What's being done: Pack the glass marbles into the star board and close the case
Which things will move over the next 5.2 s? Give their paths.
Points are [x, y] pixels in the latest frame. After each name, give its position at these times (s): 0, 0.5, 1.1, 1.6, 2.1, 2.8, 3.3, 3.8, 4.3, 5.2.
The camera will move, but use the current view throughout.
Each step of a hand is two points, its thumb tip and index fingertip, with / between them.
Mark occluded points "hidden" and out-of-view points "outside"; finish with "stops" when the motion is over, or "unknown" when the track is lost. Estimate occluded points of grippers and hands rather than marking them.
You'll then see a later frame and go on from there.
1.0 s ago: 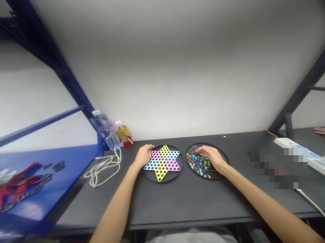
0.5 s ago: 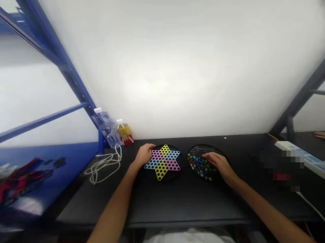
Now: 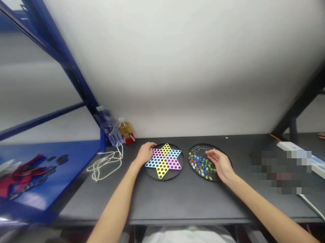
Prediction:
star-shaped checkers board: [164, 161] [164, 161] [164, 161] [164, 161] [164, 162] [155, 153] [185, 135] [164, 133] [156, 155] [162, 159]
left hand: [151, 148]/[157, 146] [151, 148]/[157, 146] [153, 147]/[157, 146] [153, 147]/[158, 146] [150, 154]/[152, 151] [144, 142]/[146, 143] [182, 152]/[190, 142] [155, 132]/[151, 129] [148, 144]/[148, 142] [149, 149]/[151, 148]
right hand: [213, 151]/[210, 153] [214, 160]/[214, 160] [208, 139]/[207, 143] [201, 140]/[201, 145] [202, 139]/[202, 145] [195, 138]/[193, 141] [191, 129]/[186, 131] [197, 143]/[196, 136] [202, 150]/[196, 141] [213, 146]/[211, 141]

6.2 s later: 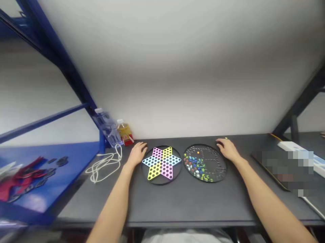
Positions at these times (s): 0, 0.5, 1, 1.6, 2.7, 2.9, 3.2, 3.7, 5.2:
left hand: [148, 148]/[148, 145] [146, 151]/[147, 145] [146, 151]/[145, 144] [145, 151]/[145, 145] [148, 157]/[151, 147] [147, 158]/[151, 147] [147, 152]/[149, 146] [148, 152]/[148, 144] [143, 150]/[146, 147]
right hand: [219, 144]/[216, 141] [219, 145]/[216, 142] [220, 145]/[217, 142] [220, 145]/[217, 142] [220, 145]/[217, 142] [220, 145]/[217, 143] [220, 145]/[217, 142] [220, 145]/[217, 142] [197, 152]/[193, 150]

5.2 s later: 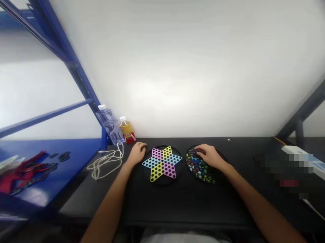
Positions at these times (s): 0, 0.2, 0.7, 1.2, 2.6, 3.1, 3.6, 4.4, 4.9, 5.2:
orange glass marble: [198, 153] [197, 153] hidden hidden hidden [163, 161] stops
left hand: [145, 148]/[148, 146] [145, 148]/[148, 146] [161, 146]/[164, 144] [184, 165]/[188, 163] [166, 161]/[159, 163] [163, 149]/[156, 155] [152, 144]/[148, 150] stops
right hand: [199, 153]/[195, 150] [200, 154]/[195, 152] [196, 151]/[194, 143] [185, 164]/[183, 154] [196, 149]/[195, 149] [203, 148]/[200, 149] [208, 162]/[202, 159] [205, 165]/[206, 164] [211, 142]/[212, 149] [206, 161]/[212, 160]

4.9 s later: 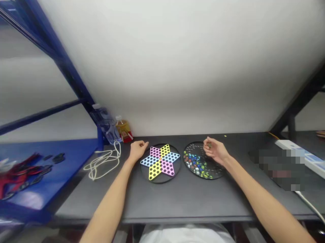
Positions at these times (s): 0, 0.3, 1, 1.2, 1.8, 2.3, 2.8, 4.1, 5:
handful of green marbles: [208, 146] hidden hidden hidden hidden hidden hidden hidden [199, 148]
right hand: [208, 139]/[208, 145] [203, 157]/[209, 156] [210, 136]/[212, 145] [202, 151]/[211, 159] [204, 160]/[205, 163] [204, 153]/[214, 161] [206, 169]/[208, 168] [212, 174]/[213, 176] [197, 143]/[197, 147]

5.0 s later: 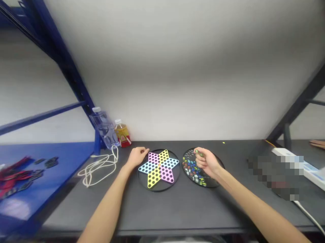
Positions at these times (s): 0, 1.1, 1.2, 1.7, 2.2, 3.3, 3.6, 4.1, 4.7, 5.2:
handful of green marbles: [200, 155] [172, 154] stops
right hand: [198, 149]/[197, 154] [170, 141]/[169, 144] [171, 141]/[170, 145] [175, 138]/[174, 143] [185, 156]/[184, 155] [184, 152]/[187, 155] [195, 144]/[196, 150] [197, 168]/[198, 168] [207, 151]/[206, 158] [205, 178]/[206, 181]

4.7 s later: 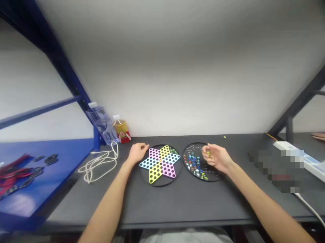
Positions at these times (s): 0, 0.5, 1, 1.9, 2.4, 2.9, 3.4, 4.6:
handful of yellow marbles: [208, 154] [213, 153] [217, 151] [218, 155] [218, 158] hidden hidden [179, 154]
right hand: [208, 146]/[207, 153] [205, 172]/[207, 174] [218, 149]/[214, 153] [206, 163]/[207, 166] [216, 152]/[215, 157] [205, 168]/[211, 175] [203, 176]/[206, 179] [177, 143]/[178, 149]

